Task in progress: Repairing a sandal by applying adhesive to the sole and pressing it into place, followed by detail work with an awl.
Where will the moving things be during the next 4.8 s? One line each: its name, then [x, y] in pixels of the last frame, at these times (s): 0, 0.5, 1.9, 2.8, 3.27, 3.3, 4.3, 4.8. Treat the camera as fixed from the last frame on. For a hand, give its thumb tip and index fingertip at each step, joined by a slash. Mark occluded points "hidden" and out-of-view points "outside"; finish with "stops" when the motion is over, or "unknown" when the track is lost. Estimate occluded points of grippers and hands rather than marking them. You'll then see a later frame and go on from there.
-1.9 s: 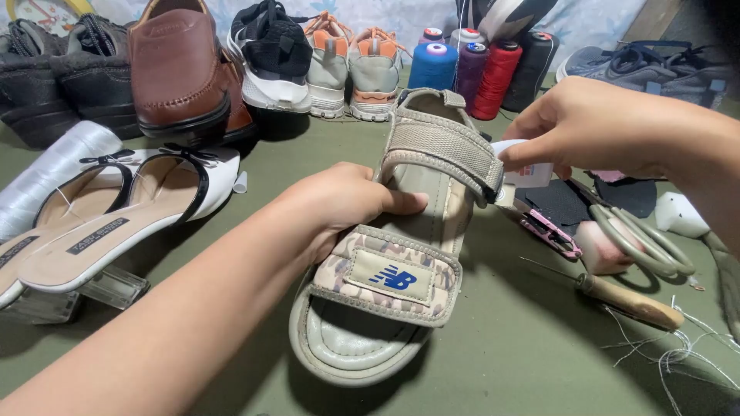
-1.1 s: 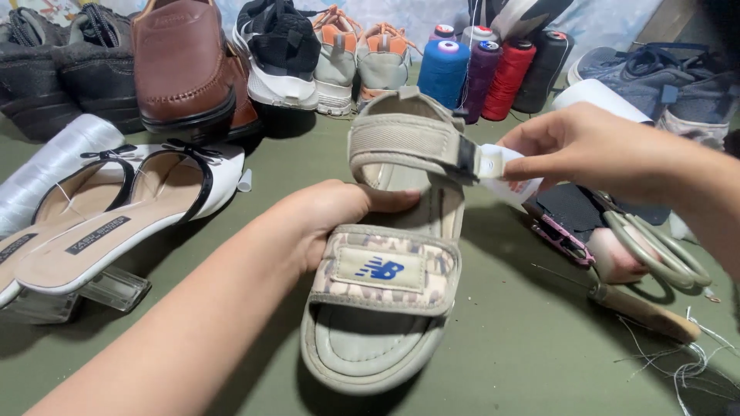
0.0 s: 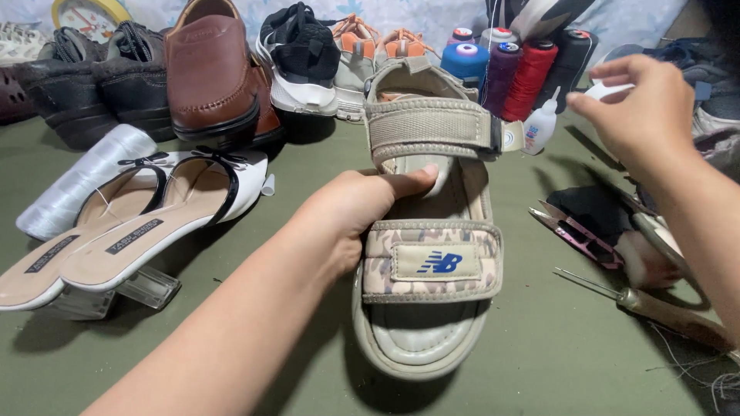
beige camouflage-strap sandal: [428, 217] [450, 210] [450, 226] [457, 238] [454, 237] [455, 237] [461, 270] [451, 259]
left hand: [439, 174]/[436, 182] [441, 162]/[427, 160] [378, 152]/[371, 142] [385, 161]/[369, 150] [386, 156]/[373, 133] [386, 154]/[373, 132] [394, 186]/[379, 178] [384, 195]/[370, 191]
right hand: [568, 98]/[591, 85] [478, 158]/[433, 160] [483, 233]/[470, 214] [453, 207]/[463, 214] [443, 204]/[462, 202] [444, 203]/[462, 201] [433, 241]/[445, 248] [440, 231]/[452, 241]

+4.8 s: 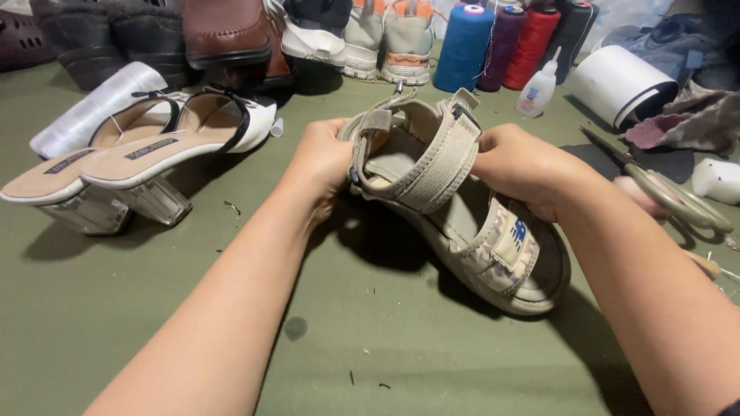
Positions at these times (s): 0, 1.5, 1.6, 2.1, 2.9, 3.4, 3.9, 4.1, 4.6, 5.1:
beige camouflage-strap sandal: [453, 199] [490, 169] [489, 179] [483, 217] [488, 224] [477, 241] [469, 244] [475, 242] [468, 245] [441, 175]
left hand: [392, 133]/[377, 136] [269, 207]/[238, 194] [273, 159]/[225, 151] [325, 125]/[301, 120] [333, 138]/[301, 123] [366, 143]/[498, 155] [408, 143]/[481, 134] [424, 138]/[471, 127] [423, 144]/[465, 143] [439, 80]/[348, 119]
right hand: [445, 168]/[455, 182] [534, 147]/[514, 145] [526, 167]/[512, 163] [519, 176]/[509, 159] [498, 180]/[494, 135] [502, 198]/[498, 130] [478, 147]/[523, 176] [493, 137]/[504, 178] [524, 135]/[504, 167] [482, 222]/[451, 185]

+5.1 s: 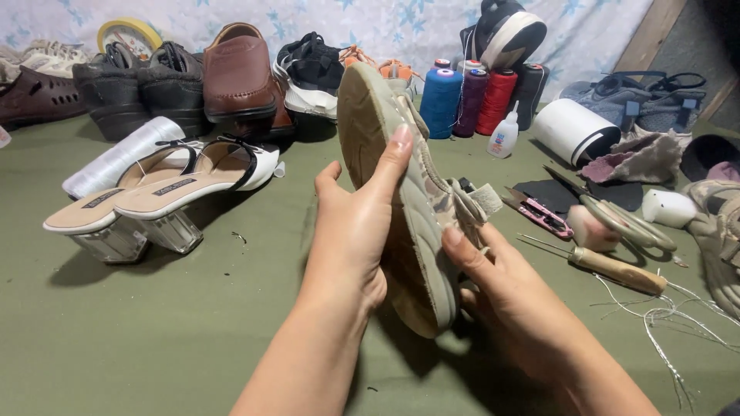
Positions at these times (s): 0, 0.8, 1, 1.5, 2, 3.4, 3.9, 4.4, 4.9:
beige camouflage-strap sandal: [416, 199] [397, 187] [383, 192] [370, 157] [389, 155] [422, 268] [421, 265] [428, 195] [428, 190]
left hand: [404, 129]/[343, 159] [341, 101]/[391, 95] [322, 113]/[369, 101] [250, 121]/[342, 72] [269, 127]/[375, 69] [355, 322]/[362, 228] [356, 319]/[369, 201] [334, 127]/[339, 149] [334, 160]/[302, 187]
right hand: [449, 233]/[427, 210] [481, 226]/[467, 180] [494, 215]/[460, 179] [400, 271]/[438, 171] [380, 253]/[438, 174] [457, 332]/[443, 252] [454, 327]/[444, 249] [488, 238]/[506, 178] [480, 227]/[504, 168]

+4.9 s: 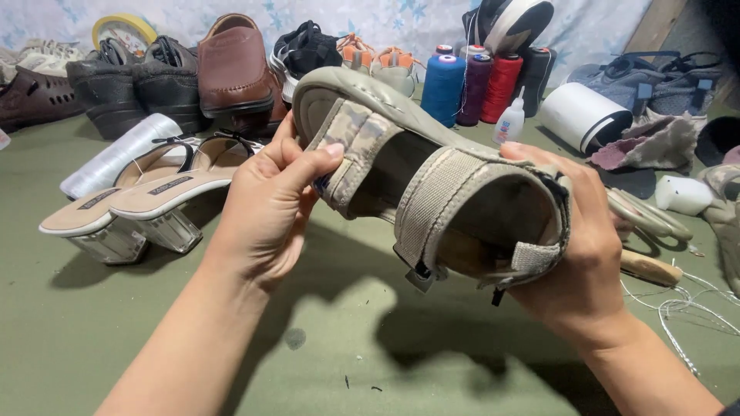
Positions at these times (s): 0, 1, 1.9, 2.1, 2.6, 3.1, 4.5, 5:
beige camouflage-strap sandal: [434, 179] [434, 171] [438, 179] [437, 170] [385, 160] [416, 172] [416, 183] [469, 163]
left hand: [335, 149]/[302, 179] [351, 134]/[334, 149] [403, 182]/[443, 211] [389, 175]/[457, 173] [352, 151]/[369, 149] [383, 158]/[409, 151] [351, 193]/[448, 181] [310, 157]/[357, 181]
right hand: [489, 217]/[515, 155] [482, 213]/[519, 152] [441, 215]/[439, 206] [436, 210]/[423, 195] [486, 191]/[545, 110] [469, 162]/[464, 144] [514, 157]/[444, 170] [500, 129]/[421, 159]

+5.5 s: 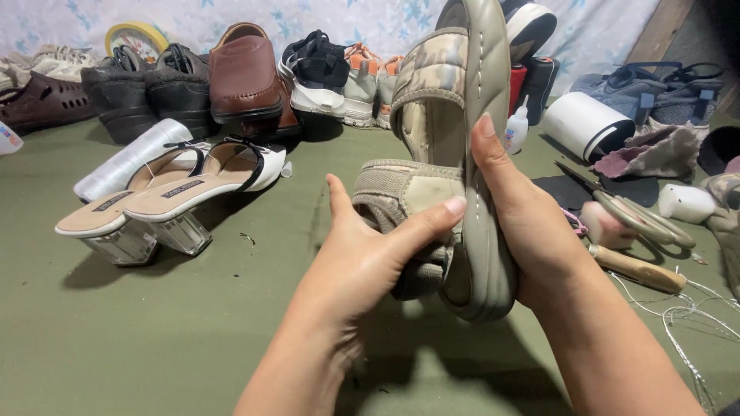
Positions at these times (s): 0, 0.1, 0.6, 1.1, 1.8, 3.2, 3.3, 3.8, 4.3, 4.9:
beige camouflage-strap sandal: [451, 168] [449, 163] [450, 163] [457, 149] [516, 133] [427, 207] [427, 207] [408, 207] [395, 204] [402, 198]
small white 502 glue bottle: [516, 129] [516, 129] hidden hidden hidden [517, 133] [516, 132] [519, 113] [487, 220] [490, 219]
left hand: [452, 202]/[314, 191] [446, 192]/[325, 178] [450, 194]/[378, 168] [460, 197]/[371, 150] [477, 252]/[440, 139] [459, 135]/[368, 141] [476, 149]/[386, 147] [408, 197]/[393, 198] [387, 211]/[383, 230] [409, 199]/[400, 210]
right hand: [480, 122]/[420, 147] [490, 116]/[417, 138] [508, 113]/[413, 107] [519, 120]/[407, 116] [516, 101]/[418, 116] [504, 148]/[537, 134] [502, 146]/[520, 143] [512, 122]/[539, 123] [493, 222]/[482, 217] [493, 220]/[485, 222]

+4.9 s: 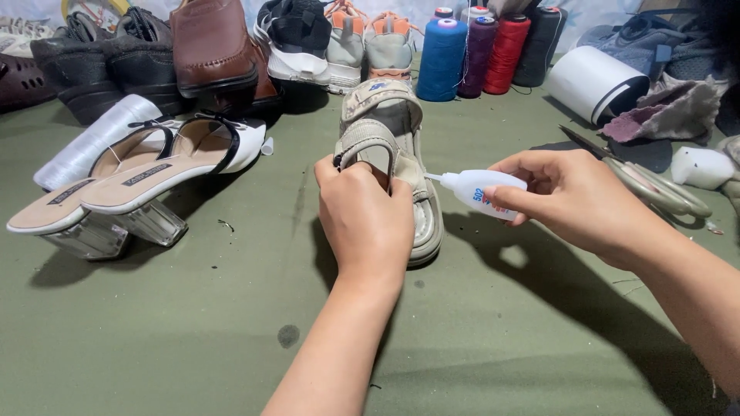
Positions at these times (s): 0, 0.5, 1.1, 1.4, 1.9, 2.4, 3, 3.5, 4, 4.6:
beige camouflage-strap sandal: [387, 173] [387, 172] [382, 175] [393, 179] [392, 168] [400, 179] [411, 183] [432, 120] [410, 151] [382, 176]
small white 502 glue bottle: [486, 192] [484, 183] [478, 169] [484, 173] [532, 142] [563, 152] [572, 182] [609, 187] [615, 189] [620, 154]
left hand: [396, 173]/[388, 186] [399, 177]/[385, 185] [391, 177]/[382, 189] [384, 181]/[389, 189] [378, 171]/[380, 182] [375, 117]/[371, 84] [388, 194]/[399, 159] [433, 116]/[394, 87] [453, 131]/[425, 103] [406, 184]/[389, 217]
right hand: [489, 194]/[480, 195] [487, 189]/[489, 187] [476, 179]/[479, 168] [495, 172]/[481, 179] [546, 152]/[526, 150] [577, 159]/[557, 158] [590, 191]/[571, 185] [630, 193]/[599, 178] [634, 195]/[607, 177] [638, 160]/[622, 153]

